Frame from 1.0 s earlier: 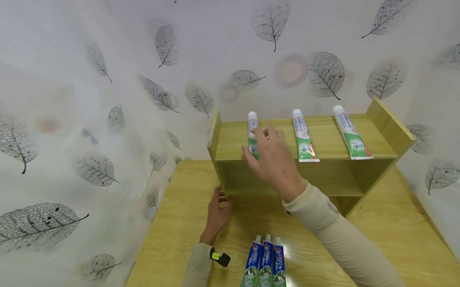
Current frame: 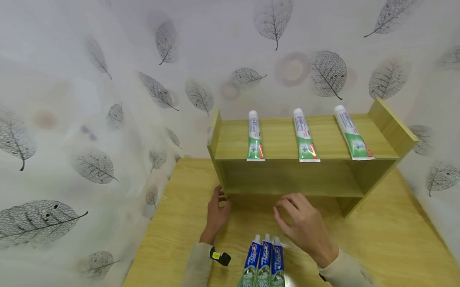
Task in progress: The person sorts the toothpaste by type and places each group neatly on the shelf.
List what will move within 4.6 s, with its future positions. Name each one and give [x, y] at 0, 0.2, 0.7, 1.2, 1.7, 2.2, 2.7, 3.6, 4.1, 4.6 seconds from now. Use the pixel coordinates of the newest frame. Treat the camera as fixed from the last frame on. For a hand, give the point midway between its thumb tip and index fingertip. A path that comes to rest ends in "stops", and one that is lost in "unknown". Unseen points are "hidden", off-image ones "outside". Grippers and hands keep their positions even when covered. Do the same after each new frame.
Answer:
blue and green Crest toothpaste tube: [277, 268] [277, 268] [277, 268] [277, 268] [277, 268] [279, 267] [281, 265] [292, 249] [309, 231] [326, 204]
right hand: [276, 210] [280, 224] [286, 242] [285, 257] [281, 266] [275, 270] [275, 267] [289, 251] [307, 233] [325, 205]

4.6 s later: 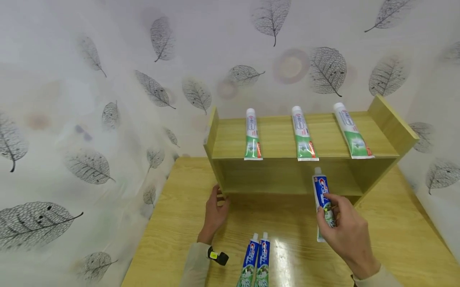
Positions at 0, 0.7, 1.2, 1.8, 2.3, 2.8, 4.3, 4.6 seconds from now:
blue and green Crest toothpaste tube: [324, 204] [332, 179] [328, 173] [330, 174] stops
right hand: [324, 205] [331, 177] [328, 173] [330, 175] [330, 174] [328, 185] [275, 242] [267, 251]

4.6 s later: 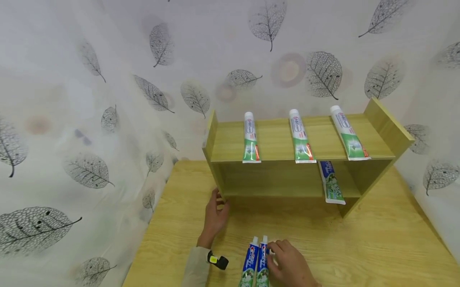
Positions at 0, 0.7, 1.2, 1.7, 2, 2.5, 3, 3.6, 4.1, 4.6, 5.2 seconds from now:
blue and green Crest toothpaste tube: [263, 266] [263, 266] [266, 264] [270, 262] [273, 254] [279, 241] [286, 219] [289, 186] [286, 177] [284, 175] [284, 174]
right hand: [266, 254] [255, 266] [260, 262] [264, 260] [268, 253] [274, 240] [282, 217] [287, 183] [284, 175] [281, 171] [281, 171]

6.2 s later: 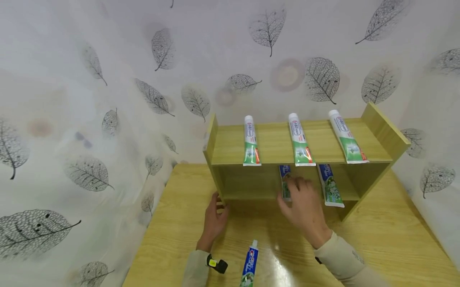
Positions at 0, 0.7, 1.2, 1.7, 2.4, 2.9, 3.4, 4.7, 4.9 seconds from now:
blue and green Crest toothpaste tube: [249, 270] [249, 270] [249, 270] [250, 269] [251, 269] [251, 270] [252, 272] [266, 231] [265, 217]
right hand: [282, 188] [257, 232] [247, 260] [242, 274] [242, 274] [246, 270] [247, 275] [262, 232] [262, 219]

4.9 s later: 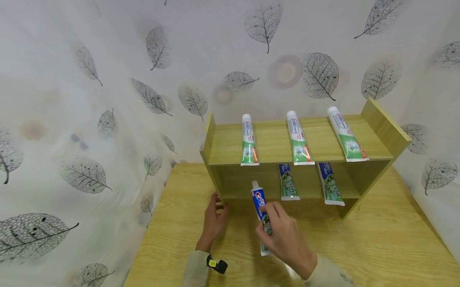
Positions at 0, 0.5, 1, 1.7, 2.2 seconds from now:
blue and green Crest toothpaste tube: [264, 217] [258, 195] [254, 180] [244, 177] [244, 177]
right hand: [261, 219] [256, 195] [252, 178] [240, 171] [239, 175]

